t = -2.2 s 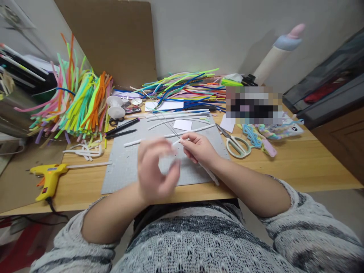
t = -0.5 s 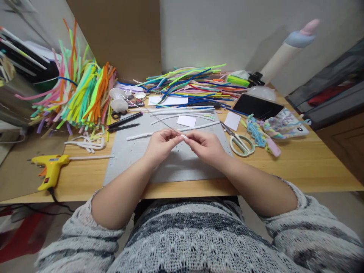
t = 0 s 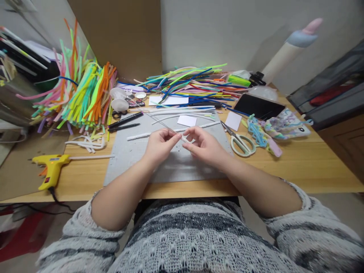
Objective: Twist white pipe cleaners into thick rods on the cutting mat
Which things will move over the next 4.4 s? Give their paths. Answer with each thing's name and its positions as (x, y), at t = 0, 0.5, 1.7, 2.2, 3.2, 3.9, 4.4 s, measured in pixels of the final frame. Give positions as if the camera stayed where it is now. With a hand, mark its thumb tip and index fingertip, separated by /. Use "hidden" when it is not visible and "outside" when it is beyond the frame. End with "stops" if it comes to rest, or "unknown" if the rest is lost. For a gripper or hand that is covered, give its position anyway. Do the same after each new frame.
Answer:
thick white pipe cleaner rod with wire core: (188, 141) (203, 156) (204, 164) (202, 158) (189, 139) (186, 144) (194, 131)
left hand: (183, 135)/(179, 140) (185, 136)/(185, 135) (187, 139)/(182, 142) (187, 139)/(185, 138) (180, 138)/(179, 136) (177, 142)/(181, 144) (163, 128)/(159, 128)
right hand: (183, 145)/(183, 139) (186, 141)/(188, 141) (186, 143)/(187, 148) (185, 140)/(186, 144) (188, 140)/(187, 142) (186, 144)/(186, 147) (195, 134)/(195, 136)

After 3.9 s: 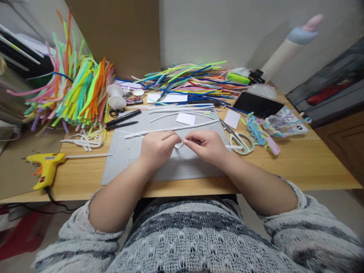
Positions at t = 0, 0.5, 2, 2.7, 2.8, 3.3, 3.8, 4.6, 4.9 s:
thick white pipe cleaner rod with wire core: (185, 142) (193, 129) (190, 138) (201, 156) (198, 154) (185, 139) (204, 160) (183, 137) (183, 137)
left hand: (176, 140)/(180, 142) (162, 126)/(158, 126) (182, 135)/(177, 136) (177, 134)/(176, 135) (178, 133)/(176, 135) (185, 136)/(182, 138) (185, 140)/(185, 139) (173, 128)/(169, 130) (176, 129)/(171, 132)
right hand: (185, 142)/(185, 145) (194, 132)/(194, 134) (185, 137)/(184, 137) (186, 145)/(187, 150) (184, 143)/(184, 147) (183, 141)/(185, 146) (184, 143)/(186, 149) (184, 140)/(183, 144) (185, 141)/(181, 146)

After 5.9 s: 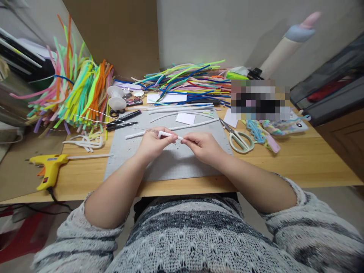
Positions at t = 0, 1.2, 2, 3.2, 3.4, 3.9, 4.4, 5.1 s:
thick white pipe cleaner rod with wire core: (181, 139) (181, 138) (184, 135) (190, 140) (184, 139) (205, 153) (189, 141) (215, 135)
left hand: (179, 137)/(176, 138) (177, 136)/(174, 137) (174, 128)/(172, 134) (184, 137)/(181, 139) (184, 137)/(181, 140) (183, 140)/(184, 139) (177, 134)/(174, 138) (179, 136)/(174, 143)
right hand: (183, 142)/(182, 147) (183, 141)/(182, 146) (184, 138)/(182, 127) (183, 142)/(183, 137) (185, 142)/(184, 143) (183, 142)/(184, 147) (181, 144)/(179, 140) (182, 140)/(178, 139)

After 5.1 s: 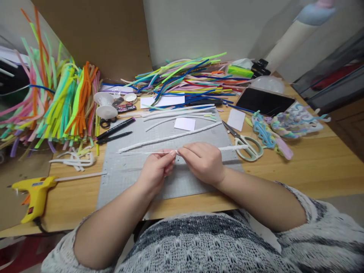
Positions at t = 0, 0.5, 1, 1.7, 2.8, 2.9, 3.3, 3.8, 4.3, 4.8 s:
thick white pipe cleaner rod with wire core: (222, 149) (185, 153) (185, 156) (182, 157) (186, 161) (192, 159) (186, 159) (208, 181) (183, 159) (184, 162)
left hand: (179, 152)/(174, 159) (181, 156)/(180, 152) (183, 157)/(183, 153) (181, 154)/(178, 155) (183, 159)/(184, 160) (181, 157)/(181, 157) (184, 160)/(184, 158) (185, 167)/(187, 165) (181, 156)/(180, 160) (184, 163)/(185, 162)
right hand: (183, 155)/(178, 153) (185, 153)/(185, 155) (186, 157)/(187, 164) (184, 160)/(180, 157) (184, 162)/(184, 166) (184, 162)/(183, 160) (184, 162)/(189, 164) (185, 168)/(188, 177) (185, 162)/(186, 165) (183, 163)/(188, 169)

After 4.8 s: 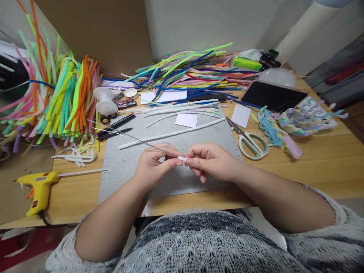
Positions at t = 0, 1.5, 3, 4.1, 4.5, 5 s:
thick white pipe cleaner rod with wire core: (184, 160) (207, 180) (212, 183) (195, 65) (157, 89) (146, 87)
thin white pipe cleaner: (181, 112) (181, 112) (181, 112) (181, 112) (181, 112) (195, 111)
left hand: (184, 161)/(184, 160) (182, 160)/(181, 162) (179, 157)/(140, 126) (194, 130)/(185, 135) (161, 128)/(162, 129) (150, 137)/(150, 136)
right hand: (183, 161)/(188, 167) (185, 162)/(188, 173) (186, 165)/(190, 174) (191, 139)/(185, 141) (193, 134)/(191, 131) (168, 122)/(164, 121)

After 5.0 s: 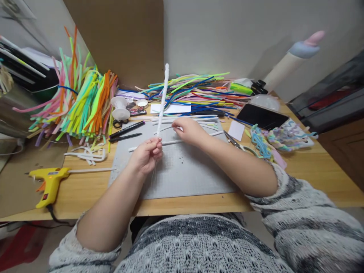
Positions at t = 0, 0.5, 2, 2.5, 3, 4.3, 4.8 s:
thick white pipe cleaner rod with wire core: (163, 101) (149, 96) (178, 105) (180, 106) (193, 104) (193, 96) (188, 90)
thin white pipe cleaner: (199, 123) (193, 120) (206, 132) (206, 130) (211, 124) (192, 113) (202, 140)
left hand: (161, 142)/(161, 140) (155, 138)/(151, 137) (170, 147)/(168, 146) (172, 147)/(170, 149) (175, 150)/(174, 153) (171, 149)/(170, 151) (167, 146)/(165, 148)
right hand: (176, 130)/(172, 129) (169, 122)/(164, 124) (174, 145)/(174, 145) (174, 144)/(176, 145) (177, 147)/(180, 148) (183, 141)/(177, 139) (174, 150)/(171, 149)

